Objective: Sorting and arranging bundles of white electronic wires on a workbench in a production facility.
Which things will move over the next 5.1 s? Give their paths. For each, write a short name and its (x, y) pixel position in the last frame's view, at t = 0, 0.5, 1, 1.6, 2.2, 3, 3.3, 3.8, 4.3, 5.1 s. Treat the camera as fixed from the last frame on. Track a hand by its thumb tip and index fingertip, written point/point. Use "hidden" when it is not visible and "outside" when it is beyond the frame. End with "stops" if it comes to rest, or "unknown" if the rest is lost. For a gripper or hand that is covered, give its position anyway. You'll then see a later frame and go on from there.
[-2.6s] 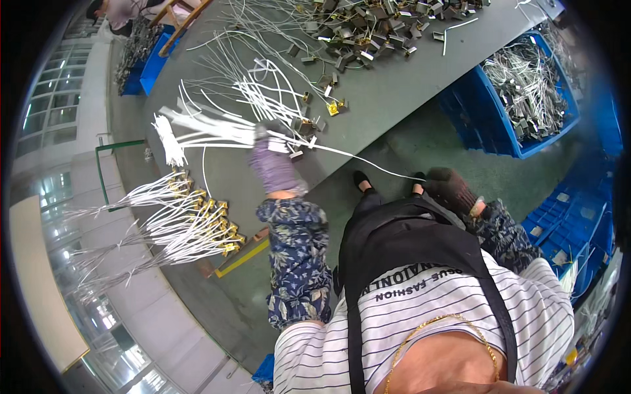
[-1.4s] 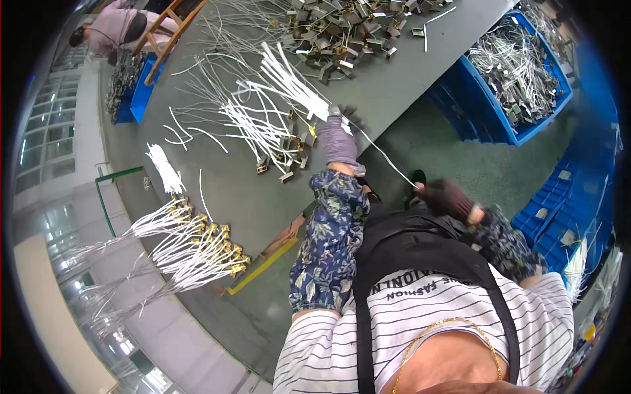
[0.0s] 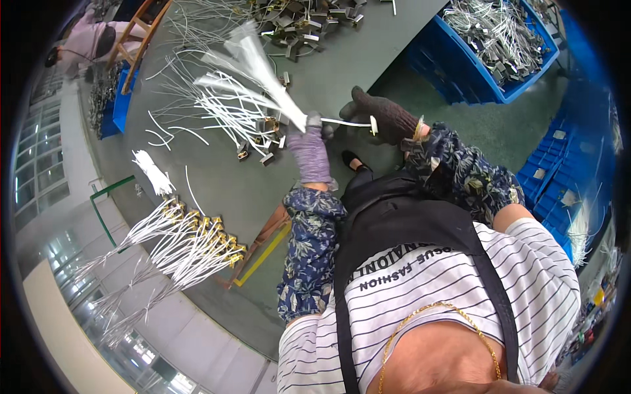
bunch of white sleeves: (270, 89) (292, 83) (223, 97) (240, 69) (235, 68) (244, 65) (210, 92) (185, 121) (186, 144) (168, 123)
thin wire with yellow connector: (340, 122) (327, 133) hidden hidden hidden hidden hidden hidden hidden hidden
thin wire with yellow connector: hidden hidden (254, 92) (285, 79) (339, 109) (362, 123) (349, 123) hidden hidden hidden
left hand: (317, 116)/(314, 118) (320, 123)/(316, 124) (229, 131)/(229, 140) (267, 79)/(280, 77) (265, 64)/(273, 64) (315, 75)/(323, 78) (265, 92)/(274, 94) (218, 133)/(224, 141) (211, 148)/(222, 151) (202, 133)/(217, 133)
right hand: (362, 128)/(351, 111) (339, 147)/(326, 139) (288, 113)/(290, 104) (317, 100)/(311, 93) (396, 146)/(393, 140) (451, 174)/(450, 178) (432, 155)/(433, 160) (262, 132)/(259, 119) (220, 78)/(222, 70) (248, 29)/(257, 21)

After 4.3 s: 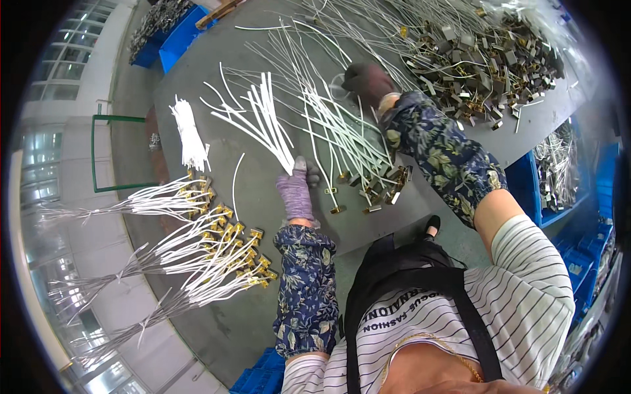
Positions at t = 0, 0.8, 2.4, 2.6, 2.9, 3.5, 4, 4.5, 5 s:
bunch of white sleeves: (270, 132) (312, 107) (485, 83) (474, 69) (492, 85) (276, 177) (309, 104) (298, 97) (237, 117)
bundle of sleeved wires with yellow connectors: (337, 130) (337, 130) (337, 130) (337, 130) (337, 130) (337, 130) (351, 141) (354, 97) (352, 123)
thin wire with yellow connector: hidden hidden (480, 123) (474, 111) (485, 125) hidden hidden hidden hidden
left hand: (302, 156)/(309, 165) (353, 151)/(359, 158) (484, 128)/(473, 137) (481, 114)/(472, 124) (482, 135)/(475, 142) (302, 177)/(313, 170) (340, 151)/(336, 150) (322, 141)/(321, 140) (380, 83)/(296, 37)
right hand: (348, 86)/(351, 78) (453, 81)/(451, 76) (486, 127)/(481, 123) (483, 118)/(476, 114) (485, 112)/(481, 108) (495, 85)/(494, 68) (343, 111)/(355, 97) (367, 131)/(361, 129) (355, 132)/(351, 104)

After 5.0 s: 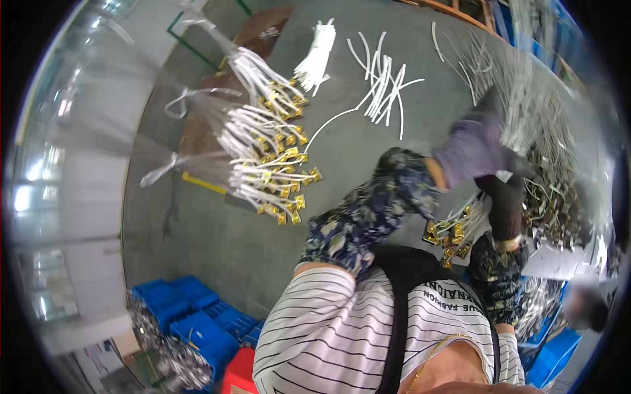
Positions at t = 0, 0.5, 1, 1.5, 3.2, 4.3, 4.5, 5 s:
bundle of sleeved wires with yellow connectors: (496, 172) (487, 210) (484, 177) (483, 182) (572, 199) (564, 191) (564, 192) (552, 196)
left hand: (516, 165)/(496, 95) (549, 182)/(534, 114) (532, 140)/(522, 98) (510, 126)/(506, 125) (524, 193)/(510, 194) (512, 178)/(509, 172) (516, 176)/(513, 171) (528, 179)/(525, 175)
right hand: (484, 178)/(489, 160) (468, 159)/(474, 130) (521, 150)/(528, 113) (534, 110)/(537, 79) (560, 171)/(560, 173) (540, 169)/(546, 168) (542, 153)/(548, 155) (546, 195)/(542, 187)

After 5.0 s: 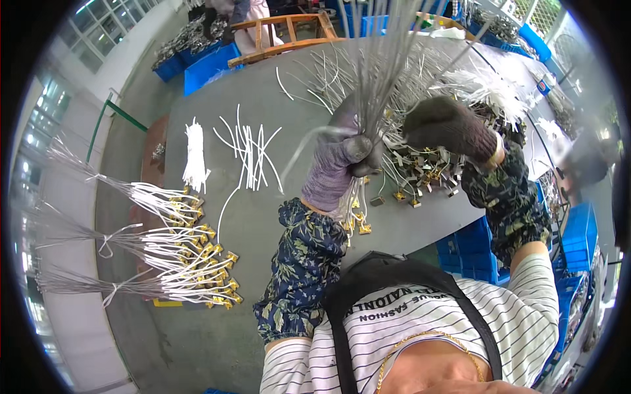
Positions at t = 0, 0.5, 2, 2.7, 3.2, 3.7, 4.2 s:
bundle of sleeved wires with yellow connectors: (371, 128) (394, 120) (373, 108) (360, 132) (376, 133) (378, 110) (378, 111)
white tie strip: (308, 143) (354, 146) (366, 123) (370, 121) (382, 168) (373, 151) (355, 129)
left hand: (366, 135)/(384, 133) (363, 122)/(381, 124) (380, 151)/(362, 123) (369, 142)/(365, 117) (342, 120)/(342, 114) (378, 162)/(362, 137) (380, 169)/(375, 154)
right hand: (420, 132)/(414, 129) (373, 228)/(373, 212) (381, 155)/(384, 142) (383, 119)/(373, 104) (396, 160)/(393, 151) (373, 148)/(370, 132) (381, 138)/(379, 126)

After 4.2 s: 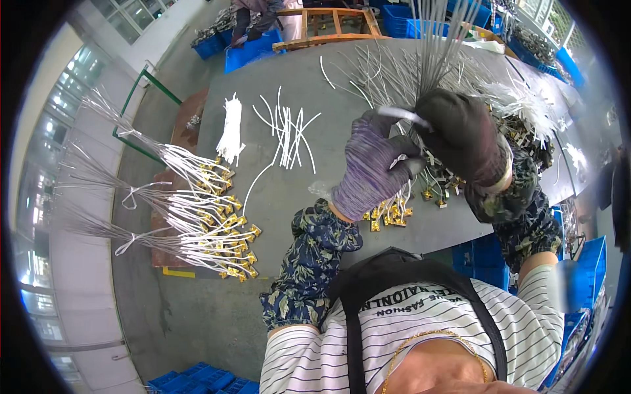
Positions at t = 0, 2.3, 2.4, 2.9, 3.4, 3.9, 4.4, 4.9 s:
bunch of white sleeves: (289, 136) (274, 122) (279, 125) (327, 126) (290, 104) (318, 125) (314, 148) (324, 165)
bundle of sleeved wires with yellow connectors: (424, 103) (197, 147) stops
white tie strip: (402, 115) (183, 124) stops
left hand: (418, 163)/(415, 147) (294, 151)/(283, 149) (298, 142)/(280, 142) (318, 152)/(312, 154) (294, 124)/(283, 127) (328, 149)/(329, 156) (340, 172)/(337, 172) (363, 196)/(363, 196)
right hand: (423, 131)/(422, 118) (376, 196)/(378, 197) (380, 208)/(382, 208) (381, 207)/(385, 206) (378, 210)/(382, 206) (380, 201)/(381, 201) (377, 203)/(380, 202) (386, 181)/(365, 184)

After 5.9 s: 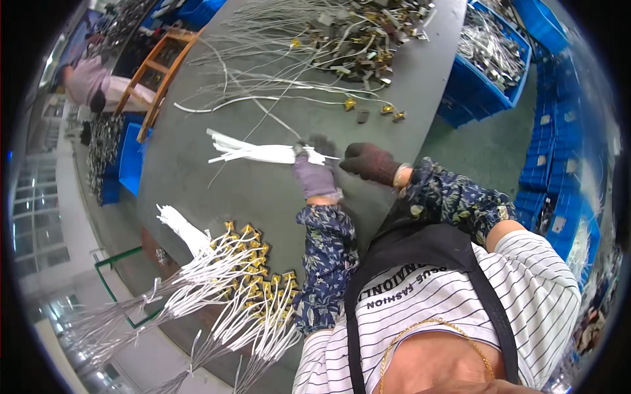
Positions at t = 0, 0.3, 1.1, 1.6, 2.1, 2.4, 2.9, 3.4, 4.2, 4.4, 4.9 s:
bunch of white sleeves: (264, 153) (247, 122) (252, 72) (211, 95) (338, 106) (259, 148) (256, 162) (282, 141) (283, 129) (243, 150) (230, 153)
thin wire with yellow connector: (281, 123) (310, 129) (368, 129) (390, 146) (417, 154) (365, 162) (258, 170) stops
thin wire with yellow connector: hidden hidden hidden hidden hidden hidden (271, 96) (361, 166) (396, 221) (389, 196) (383, 201)
left hand: (292, 145)/(303, 141) (274, 112)/(289, 112) (277, 86)/(280, 88) (247, 89)/(253, 89) (363, 134)/(364, 143) (313, 155)/(318, 162) (289, 169)/(298, 169) (310, 136)/(319, 136) (316, 146)/(319, 147) (278, 153)/(286, 152) (268, 151)/(273, 149)
right hand: (346, 165)/(352, 167) (355, 166)/(346, 159) (456, 204)/(455, 209) (474, 212)/(473, 216) (457, 196)/(454, 200) (426, 188)/(419, 181) (329, 145)/(325, 133) (448, 204)/(446, 205) (472, 216)/(470, 217) (475, 210)/(475, 211) (476, 211)/(476, 215)

